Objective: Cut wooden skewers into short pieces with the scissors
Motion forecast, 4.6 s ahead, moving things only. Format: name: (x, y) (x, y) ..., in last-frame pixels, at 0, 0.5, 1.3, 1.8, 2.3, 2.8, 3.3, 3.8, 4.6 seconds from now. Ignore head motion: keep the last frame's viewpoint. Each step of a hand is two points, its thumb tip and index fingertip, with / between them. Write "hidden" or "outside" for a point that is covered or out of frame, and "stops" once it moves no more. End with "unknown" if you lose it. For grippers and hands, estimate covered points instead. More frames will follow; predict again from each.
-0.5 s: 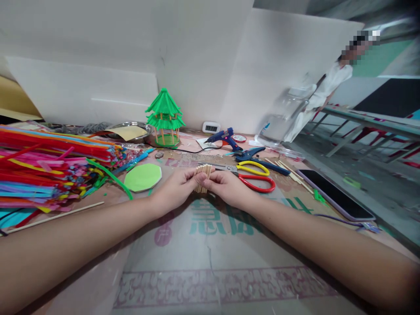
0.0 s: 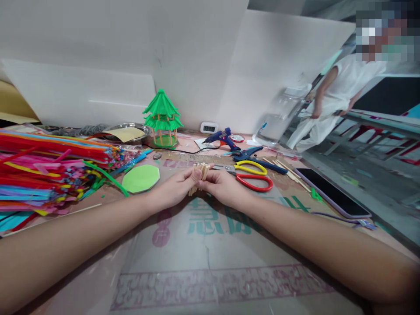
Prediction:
bundle of short wooden sticks: (201, 176) (201, 175) (204, 176) (204, 175) (203, 176) (211, 182) (208, 182) (217, 183) (217, 183)
blue pen: (135, 161) (135, 161) (135, 161) (135, 161) (135, 161) (139, 159) (142, 157) (145, 155) (190, 143)
left hand: (206, 170)/(213, 180) (207, 174)/(213, 178) (204, 173)/(207, 179) (211, 174)/(214, 177) (208, 171)/(211, 178) (153, 152)/(152, 155) (143, 160)/(136, 160) (139, 158)/(137, 160) (181, 136)/(173, 143)
right hand: (193, 183)/(194, 189) (194, 181)/(197, 189) (195, 184)/(194, 191) (195, 184)/(197, 194) (193, 190)/(191, 198) (214, 183)/(219, 190) (213, 182)/(209, 171) (226, 174)/(221, 166) (212, 177)/(206, 164)

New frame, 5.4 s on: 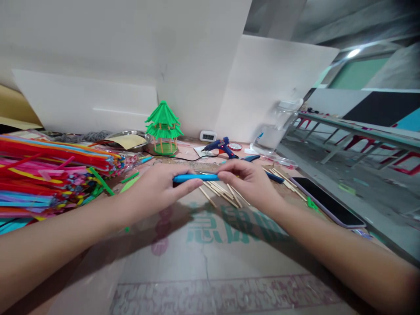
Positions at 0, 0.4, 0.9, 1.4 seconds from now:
blue pen: (196, 178) (239, 175) (244, 198) (287, 160)
left hand: (202, 182)/(191, 189) (211, 202)/(199, 195) (209, 201)/(192, 209) (190, 169)/(177, 182)
right hand: (215, 175)/(215, 178) (208, 185)/(211, 191) (221, 185)/(213, 199) (278, 141)/(265, 157)

